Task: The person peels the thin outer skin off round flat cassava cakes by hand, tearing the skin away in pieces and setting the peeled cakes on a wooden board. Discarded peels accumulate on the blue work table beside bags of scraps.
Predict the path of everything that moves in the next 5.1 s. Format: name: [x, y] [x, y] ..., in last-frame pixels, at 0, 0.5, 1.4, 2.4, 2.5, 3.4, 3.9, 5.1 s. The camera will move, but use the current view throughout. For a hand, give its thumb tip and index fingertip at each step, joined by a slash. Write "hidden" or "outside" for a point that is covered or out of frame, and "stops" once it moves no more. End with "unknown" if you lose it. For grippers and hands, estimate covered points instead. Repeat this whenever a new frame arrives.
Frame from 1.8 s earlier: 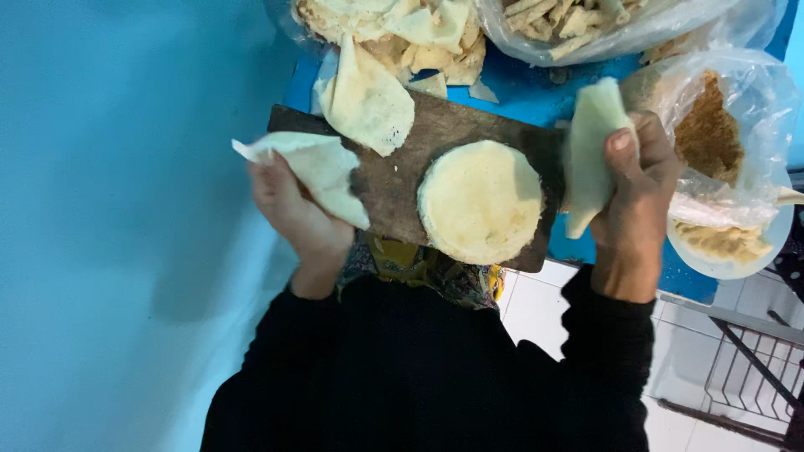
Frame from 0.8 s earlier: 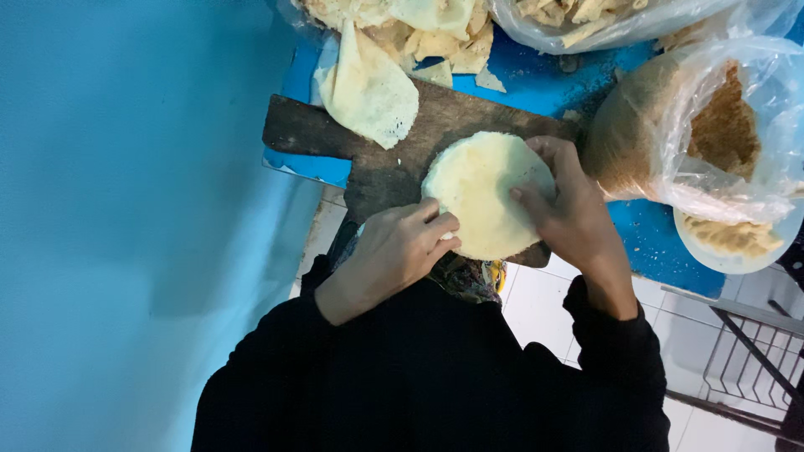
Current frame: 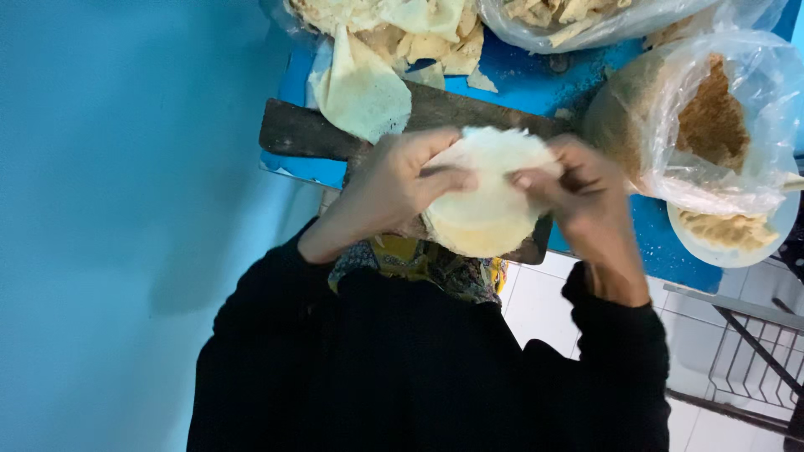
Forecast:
thin round pale wrapper: [490, 173] [481, 192] [478, 224] stops
thin round cream wrapper: [362, 90] [362, 90] [362, 90] [514, 156] [516, 144] [467, 141] [469, 147] [472, 166]
left hand: [473, 179]/[465, 171] [451, 232]/[466, 221] [360, 117]/[333, 85] [459, 164]/[474, 136] [458, 147]/[464, 132] [475, 168]/[472, 156] [455, 159]/[453, 155] [444, 166]/[438, 141]
right hand: [521, 177]/[524, 169] [528, 230]/[513, 216] [467, 229]/[466, 182] [553, 142]/[562, 131] [559, 132]/[568, 120] [503, 164]/[497, 158] [501, 162]/[497, 160] [505, 161]/[512, 157]

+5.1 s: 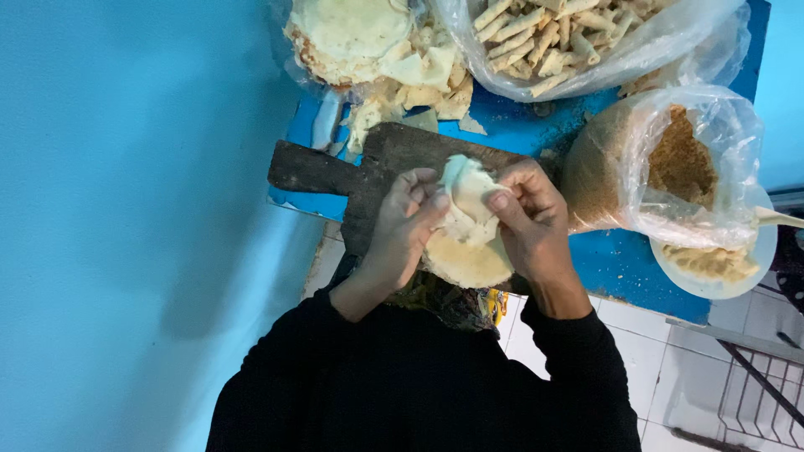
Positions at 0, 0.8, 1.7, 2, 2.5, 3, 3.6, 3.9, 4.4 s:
thin round cream wrapper: [467, 201] [478, 197] [482, 241] [483, 242] [474, 230] [492, 198] [492, 198] hidden hidden
thin round cream wrapper: hidden hidden [408, 224] [416, 227] [433, 234] [456, 244] [521, 179] [475, 227] [473, 229]
left hand: [442, 200]/[436, 178] [442, 204]/[446, 183] [441, 232]/[438, 219] [443, 218]/[440, 214] [438, 195]/[430, 193] [481, 242]/[483, 205] [481, 195]/[491, 181] [442, 247]/[463, 223] [457, 269]/[463, 263]
right hand: [498, 196]/[505, 193] [512, 191]/[515, 184] [500, 205]/[498, 201] [513, 205]/[512, 201] [499, 193]/[508, 179] [479, 248]/[478, 229] [572, 210]/[576, 208] [520, 259]/[516, 249] [535, 228]/[533, 214]

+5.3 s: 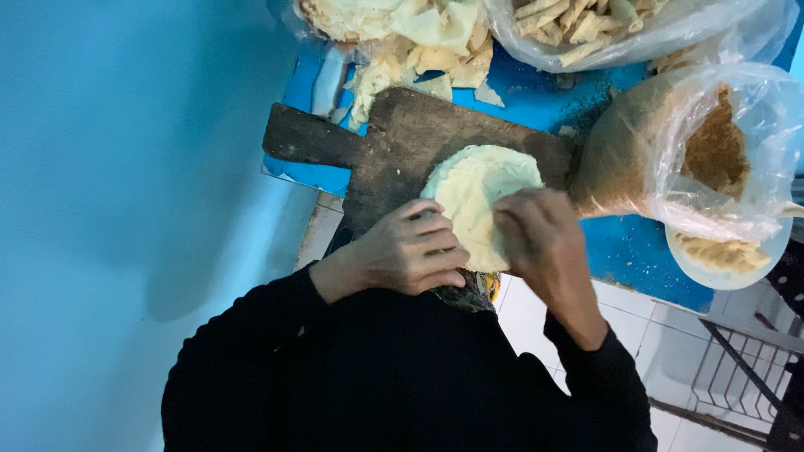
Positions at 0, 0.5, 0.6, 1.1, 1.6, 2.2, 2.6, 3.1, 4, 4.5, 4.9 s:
thin wrapper with brown spots: hidden hidden hidden hidden hidden hidden hidden hidden [521, 109] [595, 113] [557, 125]
thin wrapper with browned rim: hidden hidden hidden hidden [490, 65] [494, 85] [506, 108] [496, 104] [472, 122] [344, 55] [390, 53]
right hand: [510, 214]/[510, 203] [545, 212]/[540, 202] [549, 211]/[544, 202] [513, 56]/[508, 25] [534, 59]/[525, 27] [568, 64]/[550, 46] [578, 42]/[567, 36] [524, 110]/[537, 53] [516, 125]/[530, 116] [630, 126]/[650, 112] [576, 146]/[592, 148]

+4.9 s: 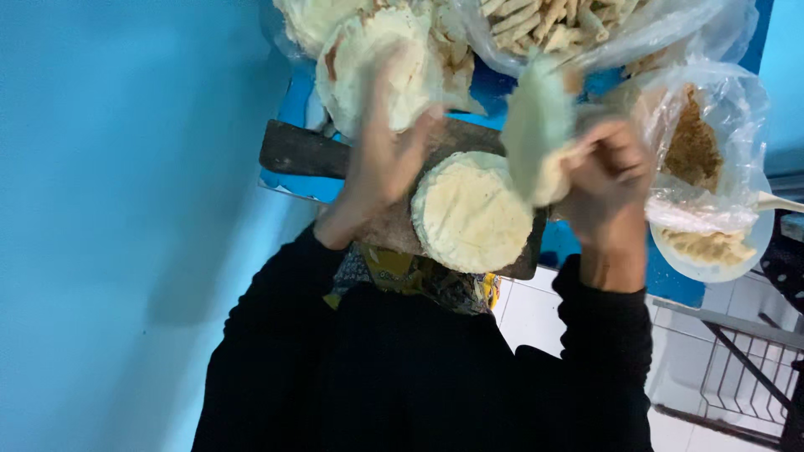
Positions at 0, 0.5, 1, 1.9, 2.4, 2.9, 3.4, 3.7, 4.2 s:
thin wrapper with brown spots: [540, 132] [464, 167] [495, 145] [470, 149] [499, 154] [575, 175] [479, 213] stops
thin wrapper with ragged edge: hidden hidden hidden hidden [437, 159] [309, 167] hidden hidden hidden
thin wrapper with browned rim: [377, 72] [382, 95] stops
left hand: [429, 108]/[395, 53] [449, 144]/[480, 100] [472, 163]/[490, 134] [435, 152]/[457, 140] [405, 156]/[427, 142] [274, 144]/[295, 127] [438, 258]/[445, 225] [451, 278]/[447, 246] [450, 276]/[444, 247]
right hand: [559, 151]/[574, 152] [479, 198]/[483, 179] [485, 184]/[487, 176] [496, 169]/[495, 163] [503, 149]/[509, 114] [567, 149]/[590, 134] [503, 204]/[518, 171] [514, 206]/[529, 174] [525, 207]/[550, 175]

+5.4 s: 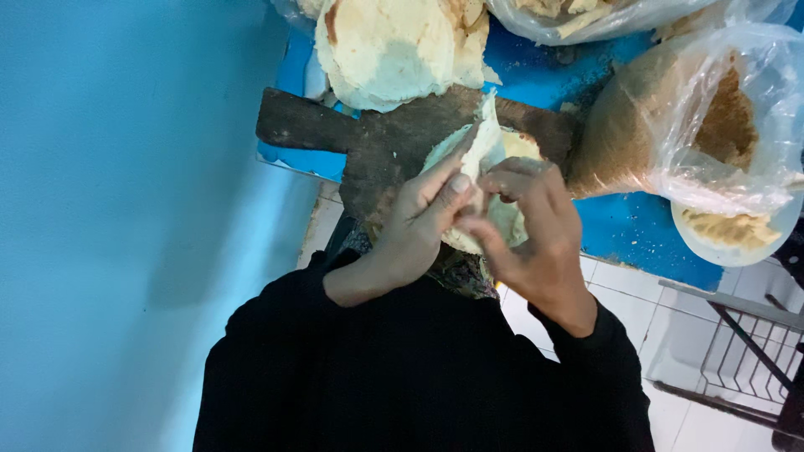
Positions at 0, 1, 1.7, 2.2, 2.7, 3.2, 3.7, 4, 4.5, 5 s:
thin wrapper with ragged edge: [477, 151] [534, 157] [634, 176] [499, 194] [496, 201] [494, 194] [489, 193] [509, 163] [509, 163] hidden
thin wrapper with lacy edge: hidden [484, 188] [306, 150] [403, 167] [383, 202] [384, 203] [378, 205] [455, 241] [531, 134] [484, 198]
left hand: [465, 178]/[479, 133] [470, 179]/[483, 144] [277, 137]/[292, 119] [437, 218]/[436, 177] [445, 237]/[444, 229] [447, 237]/[453, 225] [445, 237]/[449, 223] [480, 212]/[479, 169] [483, 175]/[494, 166] [445, 243]/[451, 235]
right hand: [463, 212]/[487, 181] [558, 156]/[571, 134] [668, 142]/[653, 126] [532, 171]/[525, 155] [524, 179]/[516, 168] [524, 174]/[519, 159] [528, 186]/[557, 150] [477, 254]/[477, 208] [580, 175]/[593, 175] [524, 243]/[511, 235]

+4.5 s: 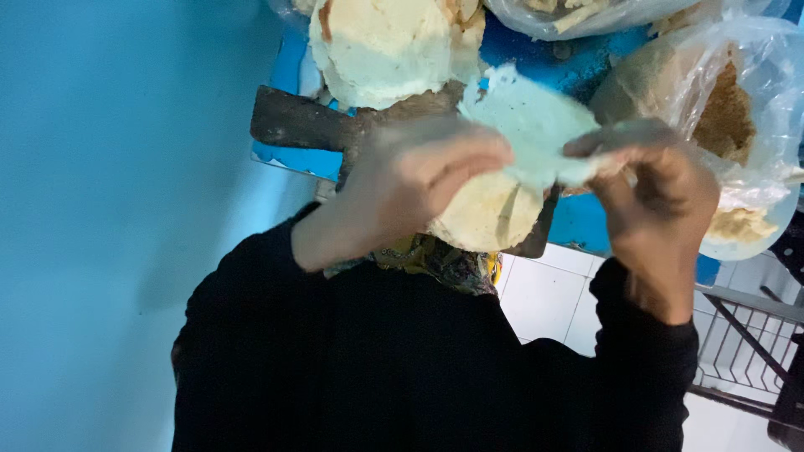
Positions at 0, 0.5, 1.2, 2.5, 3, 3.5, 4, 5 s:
thin wrapper with lacy edge: [530, 126] [481, 193] stops
thin wrapper with browned rim: [382, 43] [382, 43] [382, 43] [456, 81] [474, 74] [606, 125] [495, 198] [481, 217]
thin floppy pale wrapper: hidden hidden hidden hidden [430, 96] [339, 88] [383, 220] [409, 270]
left hand: [481, 169]/[492, 159] [442, 239]/[448, 230] [391, 89]/[386, 83] [461, 86]/[456, 45] [425, 80]/[438, 59] [289, 67]/[291, 37] [404, 163]/[412, 152] [432, 259]/[411, 231]
right hand: [580, 169]/[593, 168] [522, 238]/[510, 230] [469, 237]/[472, 182] [481, 99]/[488, 89] [521, 74]/[521, 63] [627, 81]/[633, 78] [511, 161]/[513, 147] [497, 188]/[494, 176]

